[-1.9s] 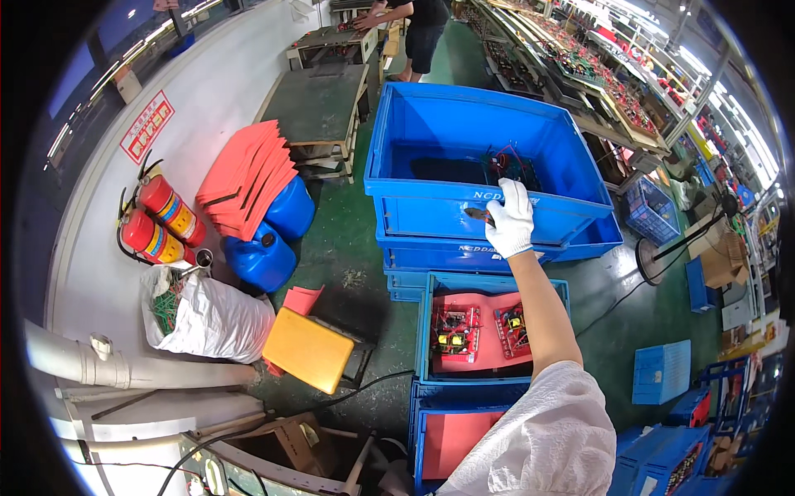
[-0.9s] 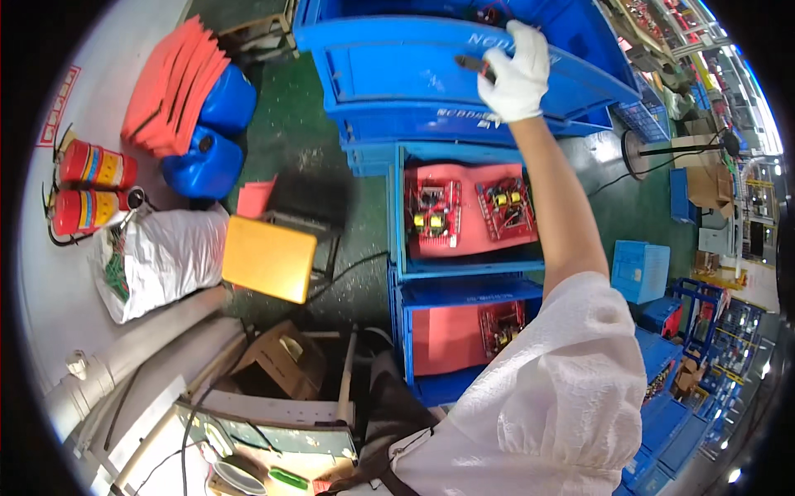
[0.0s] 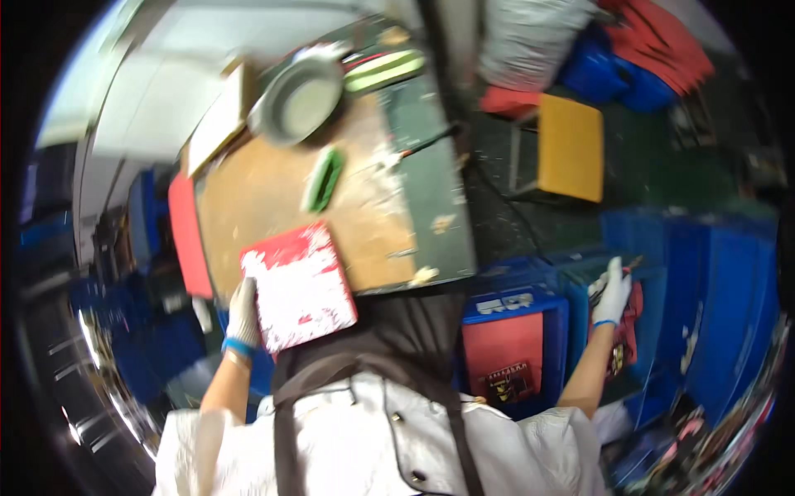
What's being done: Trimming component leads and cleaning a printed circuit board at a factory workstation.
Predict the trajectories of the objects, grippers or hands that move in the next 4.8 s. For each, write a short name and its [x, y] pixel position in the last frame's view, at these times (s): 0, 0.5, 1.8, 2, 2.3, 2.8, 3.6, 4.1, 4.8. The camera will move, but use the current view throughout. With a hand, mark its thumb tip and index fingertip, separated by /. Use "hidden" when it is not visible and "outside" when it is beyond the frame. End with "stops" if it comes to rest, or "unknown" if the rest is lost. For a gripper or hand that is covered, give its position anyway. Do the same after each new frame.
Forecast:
diagonal cutters with red and black handles: [625, 269] [444, 259] [297, 298] [299, 294] [297, 289] [298, 309] [300, 286] [301, 284] [291, 289]
red printed circuit board: [298, 285] [303, 273] [313, 271] [311, 273] [311, 272] [298, 284] stops
left hand: [246, 280]/[258, 276] [254, 275]/[269, 263] [263, 268]/[285, 250] [262, 270]/[285, 252] [262, 270]/[284, 253] [251, 280]/[275, 266] [264, 281]/[281, 279] stops
right hand: [614, 261]/[610, 263] [430, 269]/[447, 248] [308, 315]/[297, 295] [314, 310]/[297, 291] [316, 303]/[292, 287] [317, 322]/[294, 306] [307, 305]/[303, 283] [309, 305]/[304, 281] [303, 306]/[294, 285]

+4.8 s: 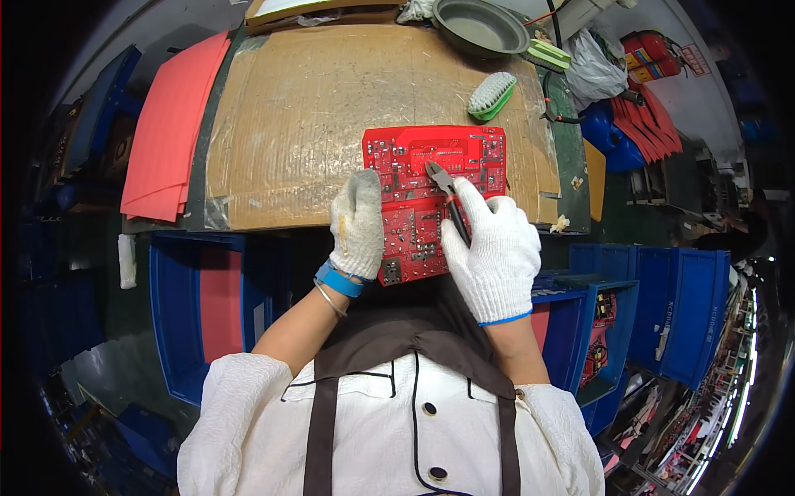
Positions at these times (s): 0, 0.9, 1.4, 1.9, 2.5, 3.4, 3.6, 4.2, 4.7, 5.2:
diagonal cutters with red and black handles: [447, 190] [451, 184] [451, 184] [454, 185] [441, 192] [476, 189] [480, 188] [483, 184] [483, 184] [476, 184]
right hand: [452, 222]/[465, 182] [444, 223]/[457, 183] [445, 223]/[459, 181] [448, 224]/[460, 183] [447, 227]/[458, 185] [469, 223]/[485, 185] [470, 224]/[486, 185] [476, 219]/[489, 182] [475, 218]/[487, 182] [470, 218]/[482, 181]

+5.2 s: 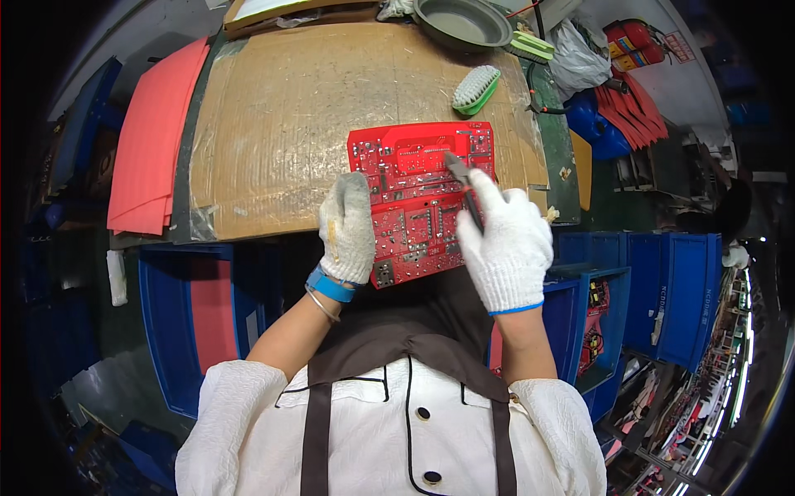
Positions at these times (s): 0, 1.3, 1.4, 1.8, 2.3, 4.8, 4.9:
diagonal cutters with red and black handles: [465, 180] [449, 177] [443, 173] [454, 174] [446, 173] [574, 348] [561, 384]
red printed circuit board: [422, 200] [423, 198] [423, 198] [422, 198] [424, 197] [211, 84] [209, 77]
left hand: [354, 179]/[367, 189] [353, 177]/[365, 187] [353, 176]/[365, 185] [353, 178]/[365, 186] [354, 178]/[365, 186] [181, 113]/[184, 92] [160, 115]/[157, 105]
right hand: [461, 215]/[471, 176] [462, 212]/[457, 170] [461, 208]/[456, 167] [466, 212]/[461, 171] [458, 209]/[454, 166] [561, 345]/[565, 339] [550, 373]/[553, 371]

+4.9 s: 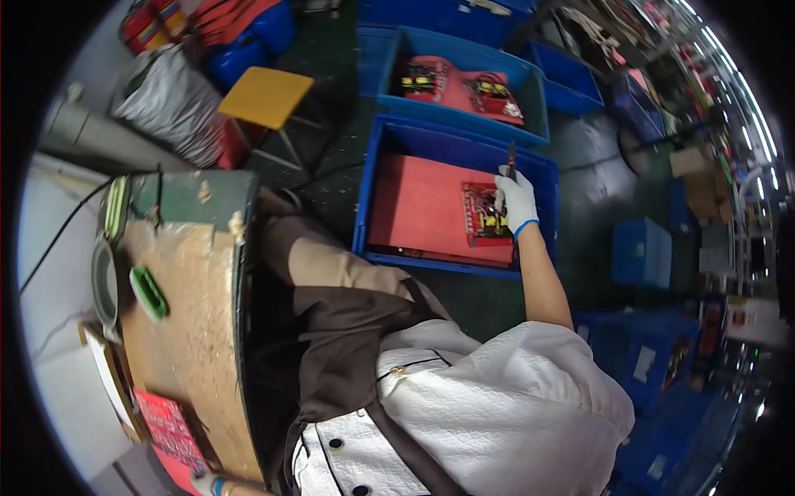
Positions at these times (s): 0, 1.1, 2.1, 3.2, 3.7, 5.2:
diagonal cutters with red and black handles: [511, 165] hidden [282, 268] [363, 162] [228, 288] [229, 330]
red printed circuit board: [486, 213] [492, 216] [256, 291] [205, 324] [217, 340] [217, 337]
pink foam sheet: [437, 210] [437, 210] [437, 210] [438, 202] [316, 372] [316, 372]
left hand: [194, 474]/[188, 474] [189, 472]/[182, 467] [230, 343]/[254, 300] [181, 386]/[186, 374] [174, 393]/[180, 379] [177, 393]/[181, 377]
right hand: [489, 179]/[490, 171] [487, 213]/[493, 211] [274, 319]/[247, 279] [361, 190]/[364, 174] [255, 304]/[222, 279] [231, 298]/[208, 323]

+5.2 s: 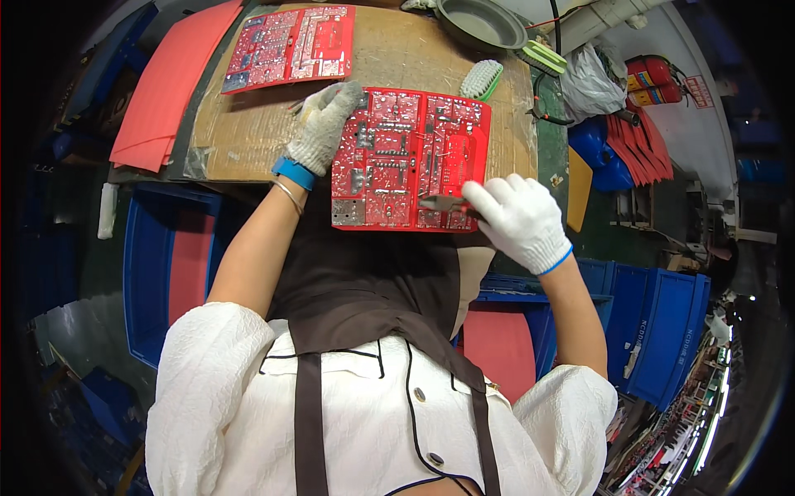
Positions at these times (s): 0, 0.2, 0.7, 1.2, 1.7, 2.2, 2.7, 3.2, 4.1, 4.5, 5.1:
diagonal cutters with red and black handles: [452, 203] [485, 173] [485, 160] [483, 159] [482, 156] [481, 152] [452, 164] [469, 164] [479, 156] [456, 154] [458, 192]
red printed circuit board: [410, 160] [410, 160] [410, 159] [410, 159] [409, 157] [411, 159] [411, 158] [412, 160] [415, 157] [382, 156] [385, 153]
left hand: [351, 87]/[360, 93] [351, 89]/[360, 95] [352, 88]/[360, 95] [354, 88]/[363, 96] [353, 87]/[362, 96] [356, 88]/[364, 97] [355, 88]/[366, 96] [358, 90]/[367, 94] [359, 92]/[368, 96] [322, 87]/[335, 94] [326, 85]/[334, 100]
right hand: [485, 214]/[473, 187] [499, 197]/[496, 161] [507, 178]/[501, 145] [505, 176]/[498, 146] [495, 181]/[492, 149] [498, 179]/[497, 146] [453, 193]/[471, 182] [465, 195]/[485, 181] [494, 182]/[492, 155] [472, 169]/[479, 164] [437, 224]/[448, 203]

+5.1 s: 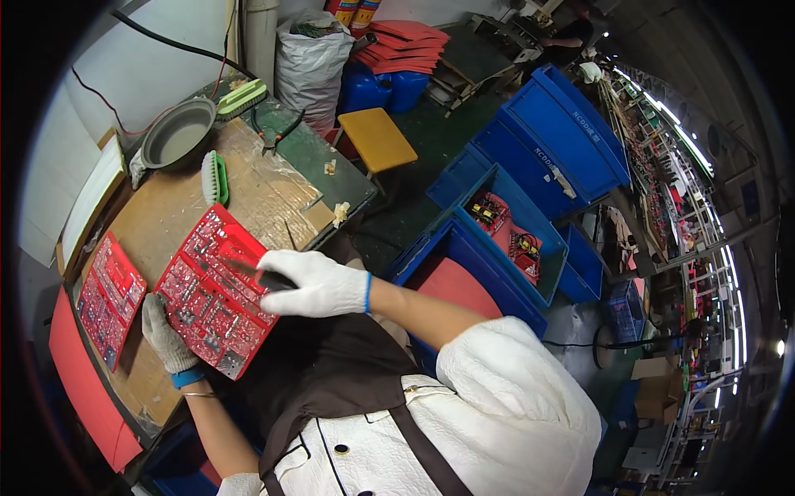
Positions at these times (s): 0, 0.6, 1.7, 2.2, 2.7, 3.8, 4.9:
diagonal cutters with red and black handles: [258, 274] [262, 265] [246, 234] [244, 235] [225, 249] [202, 264] [297, 206]
red printed circuit board: [219, 290] [230, 285] [224, 284] [223, 285] [224, 282] [236, 283] [221, 266]
left hand: [145, 297]/[159, 299] [158, 289]/[168, 282] [159, 288]/[170, 283] [159, 286]/[170, 285] [162, 284]/[173, 281] [160, 289]/[164, 279] [146, 285]/[149, 275]
right hand: [268, 309]/[265, 285] [289, 294]/[264, 252] [279, 235]/[243, 216] [280, 248]/[247, 225] [260, 250]/[226, 238] [222, 246]/[209, 243] [295, 234]/[292, 223]

